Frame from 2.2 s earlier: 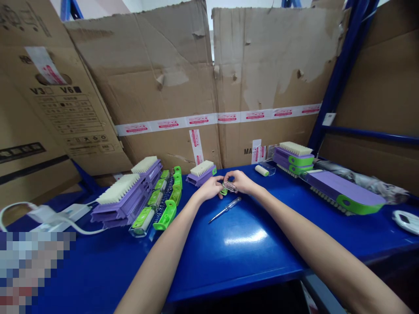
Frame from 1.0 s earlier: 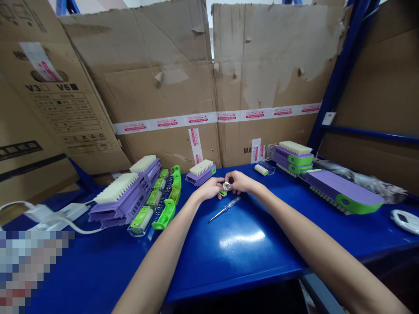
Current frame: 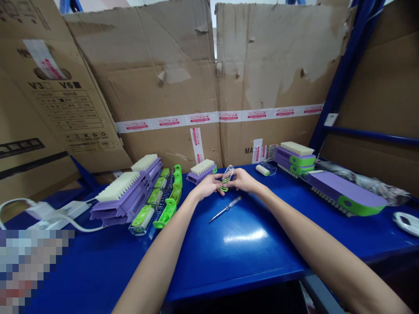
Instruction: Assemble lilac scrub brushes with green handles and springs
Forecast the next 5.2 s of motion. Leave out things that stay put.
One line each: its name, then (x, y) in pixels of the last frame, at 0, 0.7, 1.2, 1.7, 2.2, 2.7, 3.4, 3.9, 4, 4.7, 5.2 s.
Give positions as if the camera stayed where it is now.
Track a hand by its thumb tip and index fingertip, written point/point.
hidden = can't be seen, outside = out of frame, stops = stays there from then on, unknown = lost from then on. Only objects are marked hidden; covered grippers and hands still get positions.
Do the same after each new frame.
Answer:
green plastic holder with metal spring: (226, 182) (227, 179) (226, 185) (227, 183) (224, 176) (229, 180) (232, 171) (236, 159) (238, 158) (242, 153) (233, 161)
lilac scrub brush: (202, 171) (202, 171) (202, 171) (202, 171) (202, 171) (202, 171) (202, 171) (204, 170) (204, 170) (212, 169) (209, 167)
left hand: (227, 186)/(229, 177) (226, 186)/(227, 176) (224, 188)/(230, 180) (225, 188)/(229, 177) (223, 182)/(221, 171) (230, 182)/(225, 182) (219, 176)/(218, 172) (205, 180)/(192, 168) (206, 178)/(191, 165) (216, 175)/(209, 160) (216, 173)/(203, 159)
right hand: (223, 186)/(221, 181) (223, 184)/(222, 182) (226, 185)/(224, 183) (224, 187)/(225, 182) (220, 179)/(220, 172) (224, 174)/(223, 171) (227, 169)/(229, 160) (234, 163)/(238, 153) (235, 162)/(240, 154) (240, 157)/(244, 143) (230, 167)/(231, 145)

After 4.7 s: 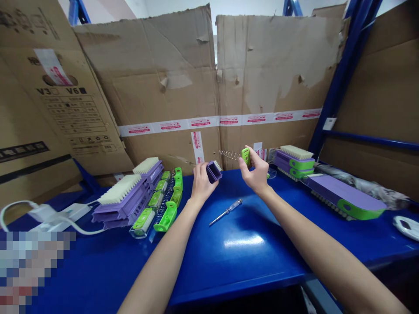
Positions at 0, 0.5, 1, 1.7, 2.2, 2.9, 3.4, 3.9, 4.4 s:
green plastic holder with metal spring: (242, 156) (233, 165) (229, 168) (220, 170) (215, 170) stops
right hand: (240, 160)/(243, 147) (230, 170)/(231, 149) (228, 174)/(229, 150) (222, 172)/(219, 163) (238, 158)/(229, 159) (230, 161)/(226, 161) (231, 161)/(226, 162) (236, 159)/(227, 161) (218, 178)/(217, 168)

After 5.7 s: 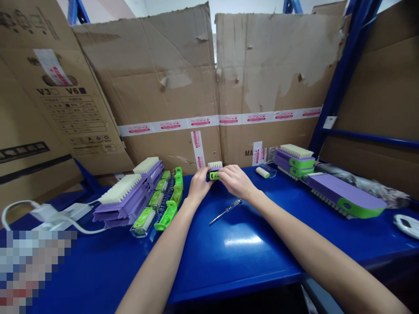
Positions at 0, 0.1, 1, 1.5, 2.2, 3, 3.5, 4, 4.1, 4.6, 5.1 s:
lilac scrub brush: (215, 170) (215, 170) (217, 171) (217, 171) (221, 171) (215, 159) (214, 154) (215, 158) (220, 155) (223, 158) (205, 163)
left hand: (214, 177)/(212, 169) (214, 177)/(212, 170) (215, 179)/(213, 171) (215, 179)/(213, 171) (218, 180)/(216, 172) (219, 176)/(225, 174) (217, 175)/(222, 175) (221, 176)/(225, 177) (225, 180)/(229, 181) (223, 173)/(210, 157) (207, 161)/(196, 160)
right hand: (220, 178)/(217, 178) (221, 178)/(218, 178) (221, 178)/(218, 176) (221, 179)/(221, 171) (225, 175)/(226, 168) (232, 167)/(225, 172) (229, 167)/(226, 171) (229, 167)/(225, 170) (229, 168)/(226, 169) (236, 161)/(237, 163) (227, 169)/(220, 172)

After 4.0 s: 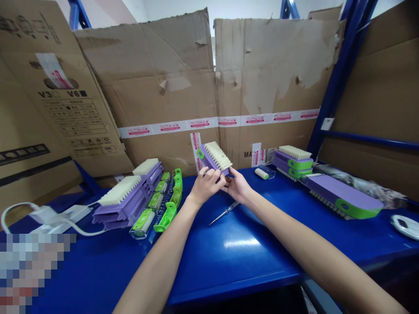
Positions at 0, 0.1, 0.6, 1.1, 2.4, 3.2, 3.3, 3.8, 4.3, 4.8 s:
lilac scrub brush: (215, 159) (219, 156) (222, 159) (204, 164) (205, 176) (207, 178) (207, 179) (207, 179) (208, 178) (217, 172)
left hand: (221, 177)/(225, 178) (225, 181)/(229, 182) (223, 174)/(210, 158) (207, 162)/(195, 161) (197, 167)/(206, 169) (201, 168)/(209, 172) (201, 168)/(209, 172) (201, 168)/(209, 171) (202, 170)/(210, 171) (212, 185)/(212, 164)
right hand: (229, 168)/(225, 171) (228, 169)/(225, 169) (235, 162)/(237, 164) (227, 170)/(220, 173) (217, 184)/(210, 173) (215, 186)/(212, 180) (215, 185)/(211, 177) (215, 186)/(206, 179) (216, 186)/(207, 178) (223, 179)/(214, 172)

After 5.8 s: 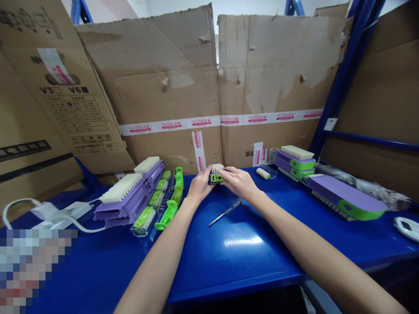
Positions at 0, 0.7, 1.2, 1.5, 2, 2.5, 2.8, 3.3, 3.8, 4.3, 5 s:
small cream soap bar: (263, 173) (263, 173) (263, 173) (263, 173) (263, 173) (263, 173) (263, 173) (263, 173) (263, 173) (243, 174) (214, 175)
left hand: (217, 182)/(214, 167) (217, 184)/(213, 167) (218, 182)/(215, 168) (217, 182)/(215, 167) (219, 184)/(219, 170) (215, 181)/(212, 166) (216, 183)/(214, 167) (216, 183)/(215, 168) (212, 182)/(211, 167) (214, 178)/(206, 163) (215, 180)/(210, 165)
right hand: (222, 181)/(216, 170) (223, 177)/(221, 164) (221, 178)/(222, 166) (222, 176)/(223, 165) (224, 179)/(226, 164) (223, 176)/(225, 162) (223, 179)/(226, 162) (224, 177)/(227, 161) (232, 169)/(235, 159) (250, 175)/(250, 172) (220, 178)/(214, 173)

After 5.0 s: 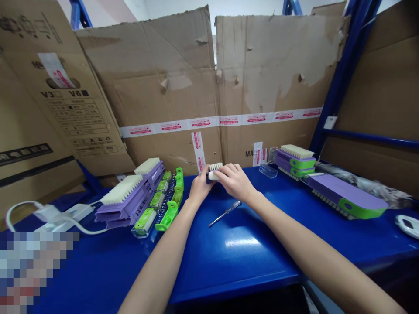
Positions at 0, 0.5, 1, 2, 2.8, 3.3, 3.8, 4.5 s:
lilac scrub brush: (214, 170) (216, 171) (219, 169) (226, 176) stops
left hand: (215, 180)/(210, 165) (214, 181)/(210, 165) (219, 179)/(217, 164) (221, 179)/(216, 169) (216, 173)/(213, 169) (218, 173)/(216, 169) (220, 174)/(219, 171) (215, 169)/(212, 169)
right hand: (219, 178)/(214, 174) (220, 180)/(216, 173) (223, 175)/(221, 160) (224, 188)/(220, 163) (233, 183)/(225, 162) stops

